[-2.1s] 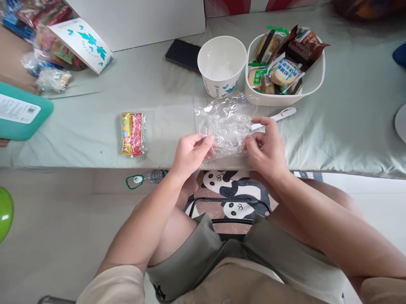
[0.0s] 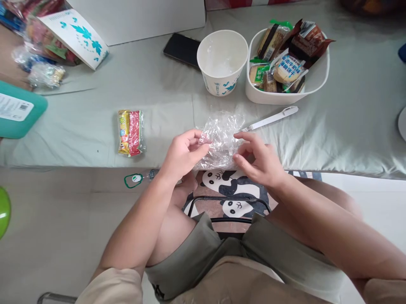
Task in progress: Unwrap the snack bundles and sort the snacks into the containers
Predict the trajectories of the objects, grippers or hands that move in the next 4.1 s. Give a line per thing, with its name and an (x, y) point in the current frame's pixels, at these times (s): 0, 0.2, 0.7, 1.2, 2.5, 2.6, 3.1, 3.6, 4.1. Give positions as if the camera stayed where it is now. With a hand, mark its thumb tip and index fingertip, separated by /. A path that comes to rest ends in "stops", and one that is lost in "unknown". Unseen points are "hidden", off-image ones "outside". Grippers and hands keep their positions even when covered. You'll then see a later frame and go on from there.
clear plastic wrap: (220, 139) (216, 140) (215, 150) (215, 155) (220, 154) (220, 152) (224, 143) (223, 151) (229, 150)
left hand: (211, 148)/(208, 143) (209, 154)/(207, 142) (211, 153)/(213, 161) (207, 155)/(209, 164) (212, 153)/(206, 139) (212, 149)/(201, 119) (211, 141)/(211, 135) (210, 154)/(215, 136) (223, 149)/(226, 141)
right hand: (234, 156)/(232, 140) (233, 154)/(228, 140) (232, 148)/(226, 145) (239, 148)/(235, 141) (229, 153)/(228, 131) (229, 152)/(232, 153) (239, 141)/(238, 143) (239, 146)/(240, 146) (231, 165)/(235, 169)

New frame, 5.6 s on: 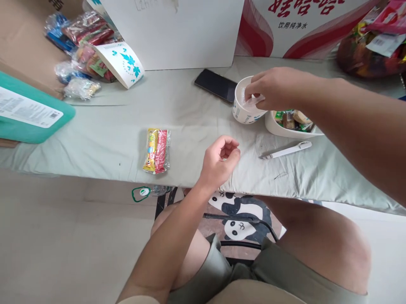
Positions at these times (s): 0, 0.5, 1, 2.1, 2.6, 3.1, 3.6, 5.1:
clear plastic wrap sheet: (157, 150) (157, 150) hidden (281, 144) (253, 125) (251, 130) (262, 129) (263, 144)
bunch of yellow, green and red snack bars: (156, 150) (156, 150) (156, 150) (279, 150) (252, 130) (250, 134) (261, 135) (260, 148)
white utility knife: (287, 151) (287, 151) (287, 151) (287, 151) (287, 150) (287, 153) (290, 152) (308, 181)
left hand: (240, 152)/(237, 150) (222, 137)/(224, 142) (111, 123)/(148, 148) (291, 177)/(280, 153) (265, 152)/(256, 134) (263, 151)/(255, 138) (269, 150)/(263, 134) (261, 160)/(270, 149)
right hand: (255, 98)/(252, 99) (236, 109)/(243, 118) (197, 129)/(181, 124) unknown

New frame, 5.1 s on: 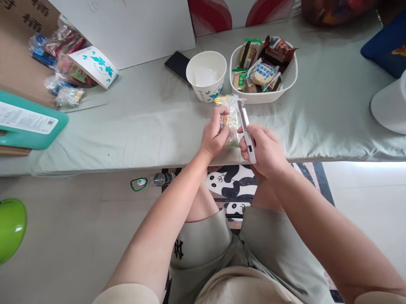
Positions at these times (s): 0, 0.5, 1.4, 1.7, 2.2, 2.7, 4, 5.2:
clear plastic wrap sheet: (231, 117) (228, 114) (237, 128) (225, 143) (219, 141) (221, 142) (217, 156) (221, 136)
bunch of yellow, green and red snack bars: (229, 121) (225, 120) (234, 129) (225, 148) (223, 145) (224, 144) (222, 146) (222, 146)
white utility knife: (247, 133) (237, 151) (278, 125) stops
left hand: (226, 130)/(228, 117) (224, 127)/(223, 115) (237, 135)/(234, 120) (226, 147)/(214, 130) (195, 134)/(195, 138) (176, 136)/(175, 134) (187, 169)/(186, 175) (186, 111)/(187, 116)
right hand: (243, 123)/(238, 133) (230, 145)/(231, 153) (251, 136)/(253, 123) (236, 151)/(239, 145) (244, 145)/(245, 147) (265, 142)/(269, 130) (255, 168)/(253, 172) (260, 114)/(256, 117)

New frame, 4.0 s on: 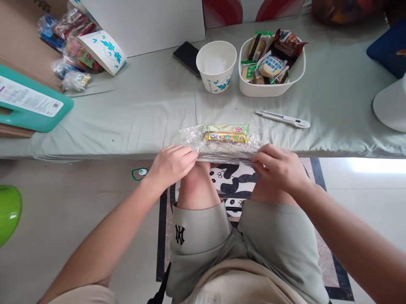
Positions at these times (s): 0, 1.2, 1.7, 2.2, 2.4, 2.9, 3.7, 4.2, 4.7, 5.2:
clear plastic wrap sheet: (222, 144) (228, 124) (229, 123) (228, 134) (228, 134) (233, 126) (239, 117) (234, 122) (236, 124) (240, 124)
bunch of yellow, green and red snack bars: (226, 134) (226, 134) (226, 134) (228, 135) (223, 134) (258, 88) (272, 46) stops
left hand: (191, 156)/(189, 163) (194, 99)/(194, 104) (188, 95)/(185, 100) (207, 147)/(212, 120) (206, 147)/(212, 118) (205, 147)/(213, 122) (207, 141)/(216, 118) (191, 158)/(203, 152) (187, 146)/(196, 141) (192, 154)/(199, 152)
right hand: (258, 158)/(255, 163) (266, 105)/(261, 108) (283, 85)/(271, 82) (236, 139)/(233, 127) (234, 140)/(228, 130) (264, 109)/(264, 83) (257, 152)/(254, 143) (280, 150)/(269, 143) (277, 145)/(273, 143) (263, 152)/(272, 141)

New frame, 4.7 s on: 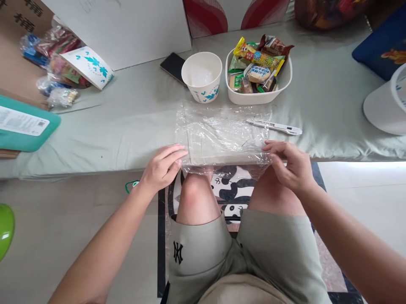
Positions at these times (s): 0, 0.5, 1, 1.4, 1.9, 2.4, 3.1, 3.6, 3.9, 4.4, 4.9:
clear plastic wrap sheet: (225, 139) (228, 141) (230, 146) (233, 156) (233, 152) (234, 147) (232, 144) (227, 145) (226, 150) (246, 167) (260, 187)
left hand: (178, 161)/(188, 154) (184, 168)/(192, 165) (187, 170)/(197, 168) (186, 153)/(190, 165) (190, 132)/(188, 147) (198, 129)/(196, 132) (184, 125)/(187, 124) (189, 141)/(181, 124) (189, 167)/(196, 169) (216, 194)/(233, 184) (239, 178)/(233, 184)
right hand: (270, 155)/(266, 154) (256, 165)/(262, 157) (274, 163)/(269, 161) (283, 153)/(288, 149) (279, 144)/(281, 145) (277, 142)/(280, 139) (240, 168)/(228, 156) (256, 162)/(243, 153) (265, 159)/(252, 151) (251, 185)/(252, 186) (273, 187)/(278, 192)

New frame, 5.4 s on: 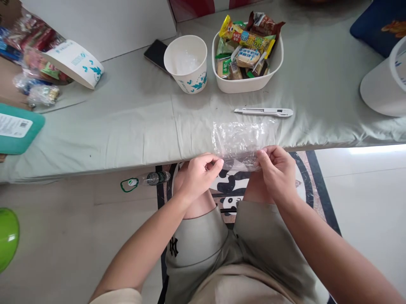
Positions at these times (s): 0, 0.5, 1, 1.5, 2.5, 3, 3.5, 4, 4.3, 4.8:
clear plastic wrap sheet: (241, 145) (235, 150) (228, 174) (235, 177) (215, 110) (197, 110) (162, 25) hidden hidden hidden
left hand: (223, 160)/(219, 172) (222, 163)/(216, 164) (220, 173)/(221, 172) (211, 167)/(218, 171) (204, 106)/(214, 103) (194, 109)/(198, 97) (161, 74)/(162, 77) (139, 74)/(145, 82) (127, 75)/(132, 84) (82, 96)/(94, 100)
right hand: (256, 150)/(258, 159) (243, 161)/(256, 160) (235, 177)/(232, 178) (254, 165)/(250, 170) (208, 117)/(212, 122) (198, 113)/(205, 95) (181, 43)/(174, 49) (188, 84)/(193, 80) (190, 90)/(194, 83) (116, 89)/(118, 89)

